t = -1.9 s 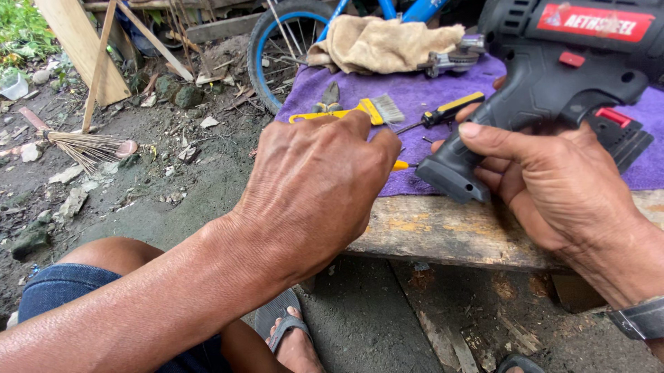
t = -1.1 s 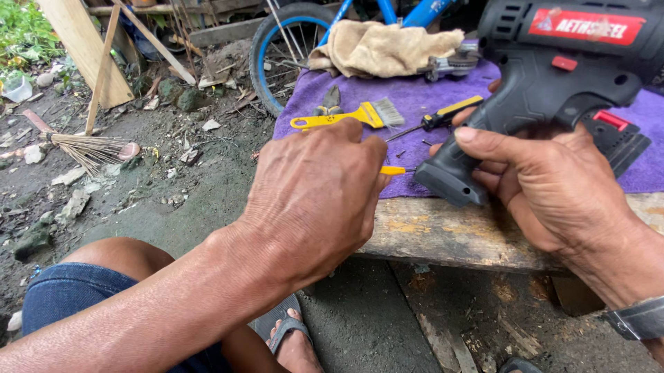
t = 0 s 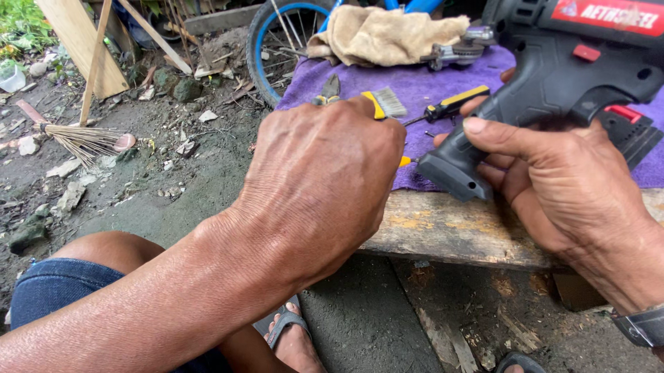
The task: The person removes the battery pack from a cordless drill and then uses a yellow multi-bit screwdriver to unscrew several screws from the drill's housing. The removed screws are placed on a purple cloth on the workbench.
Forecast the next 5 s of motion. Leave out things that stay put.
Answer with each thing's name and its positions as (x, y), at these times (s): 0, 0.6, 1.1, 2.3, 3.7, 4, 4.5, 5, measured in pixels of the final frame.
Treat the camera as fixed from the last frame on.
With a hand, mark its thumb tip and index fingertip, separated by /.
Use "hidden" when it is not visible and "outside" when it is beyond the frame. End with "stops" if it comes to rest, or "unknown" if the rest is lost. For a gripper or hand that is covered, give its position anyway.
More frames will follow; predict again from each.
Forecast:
black cordless drill: (565, 68) (558, 65) (553, 63) (556, 66) (560, 65) (553, 63) (544, 59) (544, 59)
yellow tester screwdriver: (404, 162) (404, 162) (404, 162) (404, 162) (404, 154) (401, 151) (394, 135) (388, 125)
left hand: (374, 168)/(366, 160) (410, 176)/(361, 171) (389, 164)/(357, 162) (395, 176)/(376, 141) (414, 166)/(418, 144) (395, 151)/(416, 141) (404, 158)/(390, 164) (383, 140)/(376, 128)
right hand: (480, 125)/(491, 100) (470, 125)/(487, 95) (467, 126)/(483, 95) (467, 125)/(482, 95) (475, 115)/(480, 107) (473, 115)/(475, 109) (461, 129)/(466, 99) (464, 126)/(470, 97)

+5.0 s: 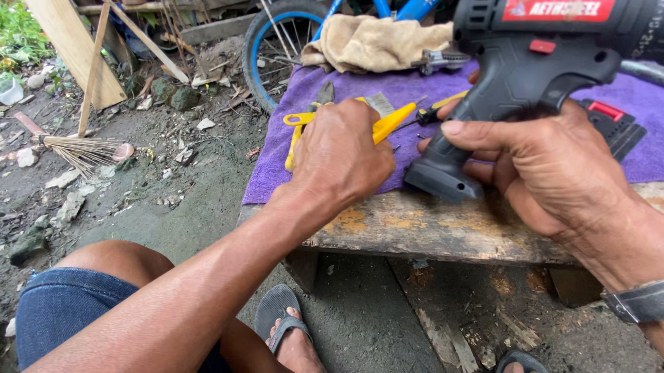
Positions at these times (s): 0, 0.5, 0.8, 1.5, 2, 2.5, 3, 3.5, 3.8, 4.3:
black cordless drill: (529, 62) (519, 62) (513, 62) (478, 83) (468, 65) (461, 71) (453, 53) (435, 108) (431, 110) (429, 97)
yellow tester screwdriver: (382, 128) (387, 137) (387, 138) hidden hidden hidden (388, 161) stops
left hand: (378, 143)/(371, 132) (395, 150)/(375, 136) (390, 145)/(376, 133) (475, 113)/(457, 141) (465, 118)/(445, 122) (460, 99)/(459, 114) (439, 105)/(430, 107) (386, 146)/(412, 98) (383, 146)/(418, 90) (375, 132)/(416, 74)
right hand: (455, 128)/(460, 100) (451, 130)/(446, 109) (451, 130)/(441, 118) (430, 138)/(434, 128) (440, 155)/(451, 137) (531, 37)/(508, 12) (560, 36)/(511, 12) (522, 76)/(448, 99) (517, 81)/(438, 101) (568, 48)/(436, 82)

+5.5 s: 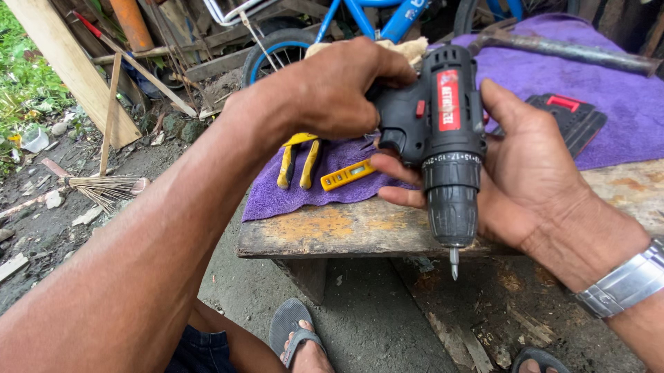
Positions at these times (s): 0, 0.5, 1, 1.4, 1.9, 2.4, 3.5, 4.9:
black cordless drill: (417, 112) (438, 126) (443, 127) (443, 123) (430, 119) (431, 123) (427, 126) (438, 116)
left hand: (358, 112)/(411, 77) (470, 46)/(452, 60) (469, 43)/(453, 65) (468, 40)/(459, 58) (397, 103)/(404, 78) (412, 167)/(393, 123) (371, 156)/(368, 123) (314, 89)/(317, 104)
right hand: (488, 78)/(411, 104) (471, 89)/(413, 112) (493, 73)/(416, 107) (487, 75)/(417, 108) (482, 86)/(428, 113) (479, 92)/(429, 120) (475, 89)/(431, 116) (499, 73)/(446, 99)

